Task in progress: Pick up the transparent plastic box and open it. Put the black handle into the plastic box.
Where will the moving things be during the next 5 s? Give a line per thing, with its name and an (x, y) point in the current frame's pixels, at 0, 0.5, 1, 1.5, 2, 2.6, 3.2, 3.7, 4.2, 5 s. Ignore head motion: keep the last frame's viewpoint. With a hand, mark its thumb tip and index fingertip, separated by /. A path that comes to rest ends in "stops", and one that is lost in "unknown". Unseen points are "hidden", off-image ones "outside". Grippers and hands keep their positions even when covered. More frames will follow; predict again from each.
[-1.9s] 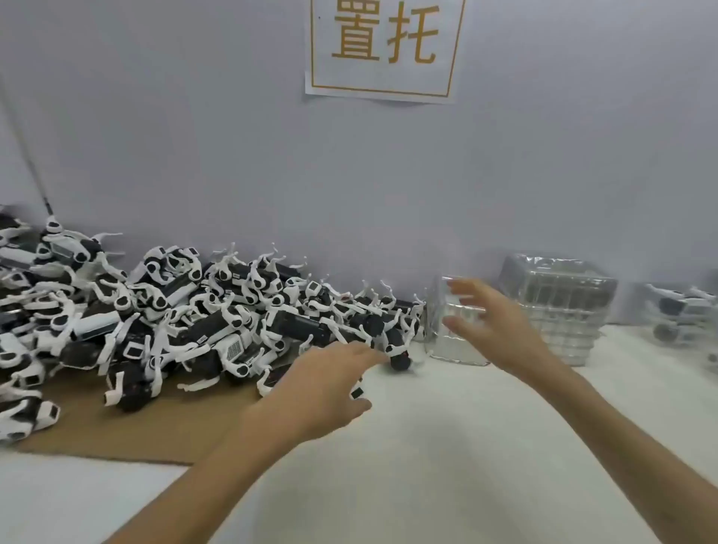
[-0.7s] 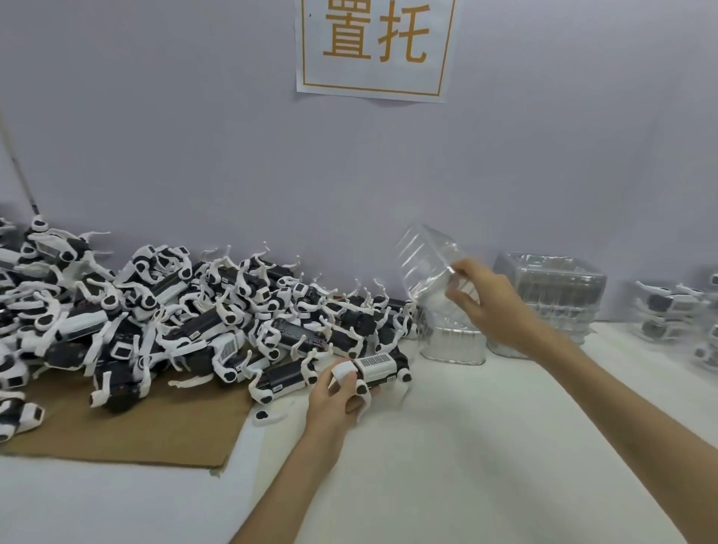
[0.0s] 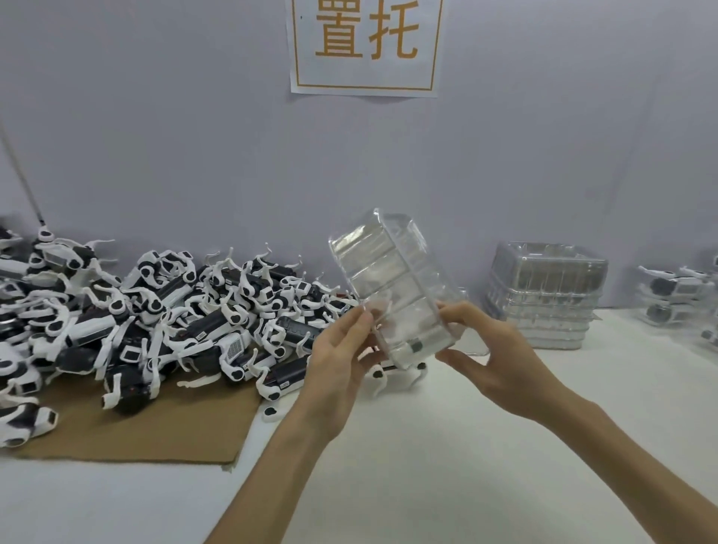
nested clear plastic boxes: (392, 287) (354, 320) (362, 324) (383, 334) (464, 213) (460, 306) (453, 311) stops
clear plastic box: hidden hidden hidden hidden (339, 363) (337, 380) (369, 361) (401, 487) stops
black and white handle (robot dog shape): (398, 368) (398, 368) (398, 368) (398, 368) (398, 368) (398, 368) (398, 368) (387, 358) (394, 333) (387, 466)
left hand: (370, 319)/(387, 308) (360, 350)/(363, 343) (360, 339)/(372, 335) (369, 354)/(374, 352) (287, 378)/(295, 375) (286, 393)/(292, 397) (283, 384)/(318, 385) (348, 437)/(353, 413) (340, 422)/(351, 411) (333, 417)/(351, 410)
right hand: (437, 354)/(433, 327) (365, 338)/(367, 325) (377, 338)/(372, 327) (401, 349)/(399, 331) (456, 220)/(474, 189) (417, 277)/(421, 265) (417, 361)/(407, 339) (394, 358)/(386, 335) (401, 329)/(387, 304) (392, 456)/(367, 442)

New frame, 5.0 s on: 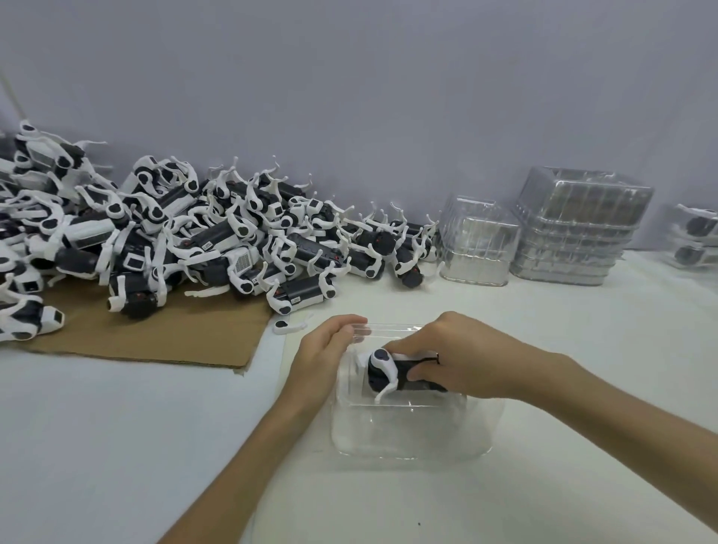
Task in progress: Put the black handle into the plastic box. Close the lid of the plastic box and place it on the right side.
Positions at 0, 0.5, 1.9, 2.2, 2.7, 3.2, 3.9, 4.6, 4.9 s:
nested clear plastic boxes: (479, 230) (479, 230) (479, 230) (479, 230) (479, 230) (479, 230) (480, 200) (367, 289) (410, 300)
clear plastic box: (413, 395) (447, 396) (457, 322) hidden (593, 334) outside stops
black and white handle (robot dog shape): (404, 374) (419, 369) (434, 324) (437, 317) (581, 336) (713, 336) stops
left hand: (348, 328)/(366, 322) (382, 341)/(354, 298) (369, 320)/(352, 299) (354, 318)/(362, 307) (328, 329)/(345, 325) (332, 334)/(352, 331) (349, 351)/(369, 354) (351, 308)/(372, 304) (401, 336)/(419, 333)
right hand: (408, 366)/(382, 352) (459, 311)/(457, 292) (469, 314)/(480, 294) (387, 308)/(383, 257) (466, 333)/(473, 287) (566, 309)/(577, 271) (477, 209)/(481, 194) (395, 365)/(391, 324) (413, 328)/(416, 307)

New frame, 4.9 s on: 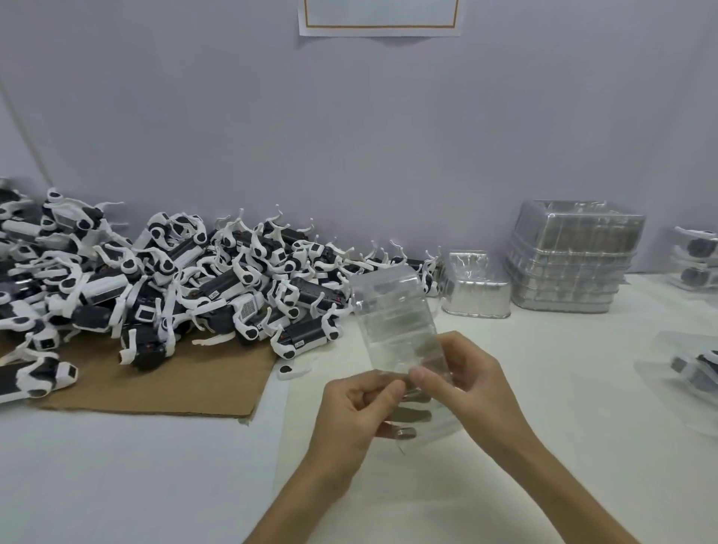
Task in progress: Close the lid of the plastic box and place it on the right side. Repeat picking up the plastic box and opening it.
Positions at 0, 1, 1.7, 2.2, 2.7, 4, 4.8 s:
nested clear plastic boxes: (402, 348) (420, 358) (420, 355) (436, 344) (418, 365) (412, 378) (404, 359)
left hand: (400, 381)/(418, 376) (403, 384)/(427, 375) (401, 372)/(402, 373) (385, 359)/(392, 346) (390, 374)/(404, 357) (398, 384)/(409, 362) (398, 373)/(407, 367)
right hand: (410, 373)/(413, 351) (409, 371)/(423, 344) (418, 368)/(421, 338) (431, 360)/(435, 332) (424, 366)/(422, 335) (430, 367)/(414, 347) (414, 373)/(415, 335)

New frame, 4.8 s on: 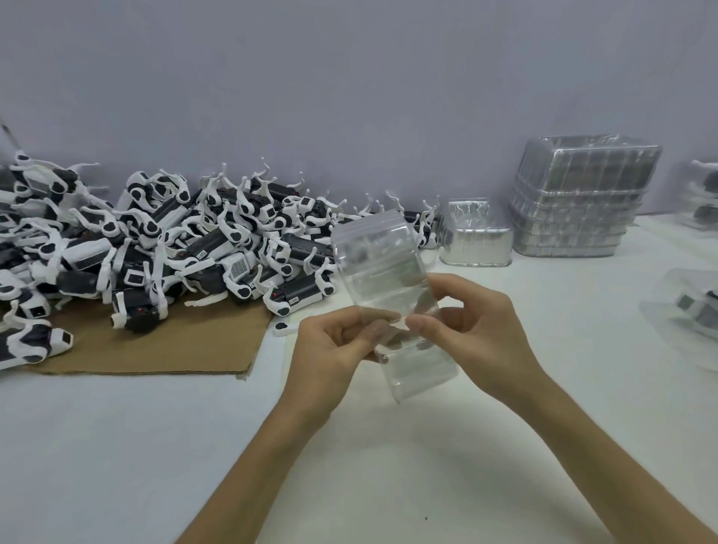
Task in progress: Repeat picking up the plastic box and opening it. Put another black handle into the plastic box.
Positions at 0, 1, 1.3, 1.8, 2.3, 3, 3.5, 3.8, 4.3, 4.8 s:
nested clear plastic boxes: (395, 305) (403, 318) (395, 326) (396, 305) (400, 303) (509, 190) (481, 201) stops
clear plastic box: hidden hidden hidden hidden hidden (346, 312) (368, 333) (364, 314) (397, 294) (410, 382)
left hand: (390, 320)/(400, 313) (394, 314)/(413, 313) (393, 322)/(414, 318) (386, 327)/(399, 327) (365, 323)/(383, 321) (309, 320)/(311, 317) (319, 342)/(315, 339) (313, 333)/(315, 335) (302, 307)/(326, 311) (351, 345)/(356, 318)
right hand: (407, 319)/(408, 281) (403, 328)/(396, 300) (411, 332)/(391, 303) (389, 344)/(396, 303) (414, 308)/(413, 286) (530, 183)/(538, 128) (439, 204)/(449, 196) (393, 223)/(392, 220) (457, 286)/(446, 259) (425, 304)/(414, 296)

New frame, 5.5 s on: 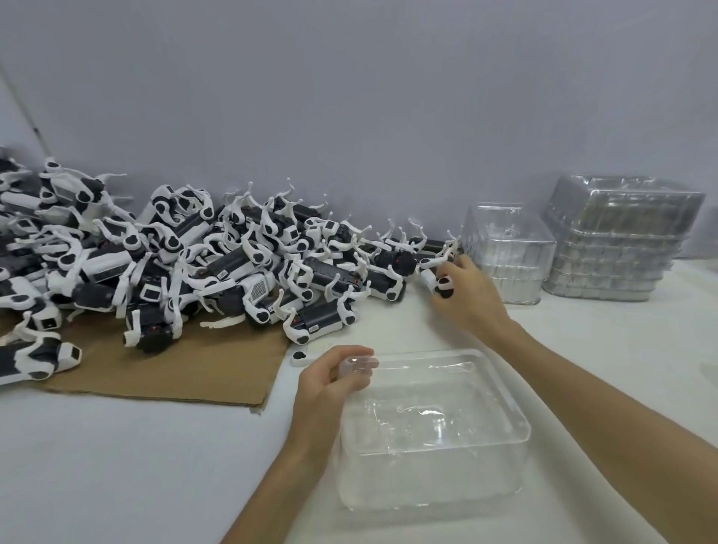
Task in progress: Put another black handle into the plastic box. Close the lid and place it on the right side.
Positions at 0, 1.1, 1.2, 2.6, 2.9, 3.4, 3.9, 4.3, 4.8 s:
clear plastic box: (431, 426) (480, 476) (482, 478) (459, 458) (454, 458) (488, 448) (484, 439) (484, 386) (475, 393)
black and white handle (robot dog shape): (441, 283) (487, 325) (493, 333) (441, 407) (439, 413) (450, 398) (439, 395) (448, 352) (441, 355)
left hand: (367, 383)/(377, 357) (393, 393)/(395, 365) (392, 394)/(396, 366) (362, 359)/(381, 355) (364, 360)/(380, 355) (412, 394)/(379, 329) (416, 405)/(376, 340) (416, 388)/(375, 330) (406, 379)/(354, 314)
right hand: (433, 291)/(440, 284) (512, 331)/(502, 306) (513, 338)/(504, 321) (476, 392)/(449, 375) (468, 394)/(437, 383) (475, 342)/(464, 327) (475, 359)/(465, 349) (495, 345)/(502, 275) (478, 370)/(484, 300)

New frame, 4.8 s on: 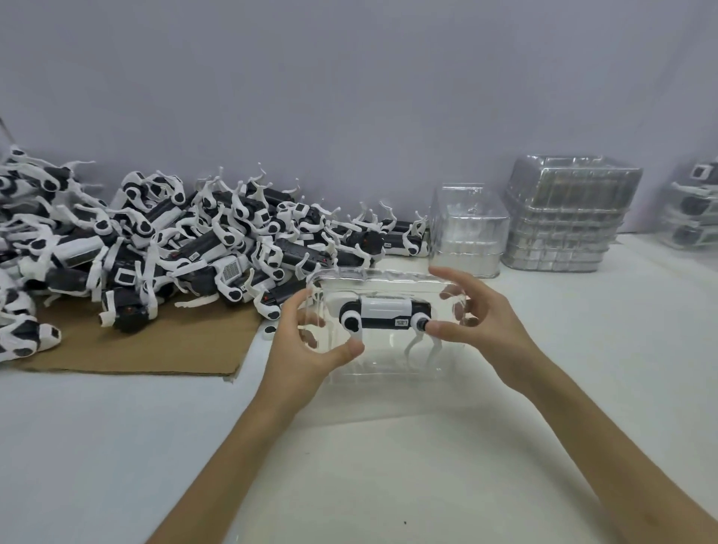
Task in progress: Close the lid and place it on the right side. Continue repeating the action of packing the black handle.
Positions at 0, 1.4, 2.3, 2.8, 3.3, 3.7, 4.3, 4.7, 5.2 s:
nested clear plastic boxes: (469, 216) (469, 216) (469, 216) (469, 216) (469, 216) (460, 217) (382, 227) (355, 281) (359, 296)
clear plastic box: (387, 331) (387, 358) (389, 364) (506, 341) (622, 317) stops
black and white handle (robot dog shape): (386, 315) (381, 331) (395, 341) (516, 328) (623, 303) stops
left hand: (362, 341)/(316, 287) (364, 348)/(328, 315) (356, 347)/(335, 308) (315, 335)/(328, 328) (319, 337)/(329, 327) (321, 347)/(333, 333) (318, 316)/(345, 321) (341, 312)/(355, 309) (380, 342)/(382, 342)
right hand: (423, 330)/(431, 268) (376, 419)/(374, 373) (424, 329)/(405, 317) (423, 352)/(407, 328) (548, 303)/(539, 286) (456, 239)/(454, 215) (398, 276)/(399, 243) (383, 351)/(378, 324) (376, 337)/(377, 334)

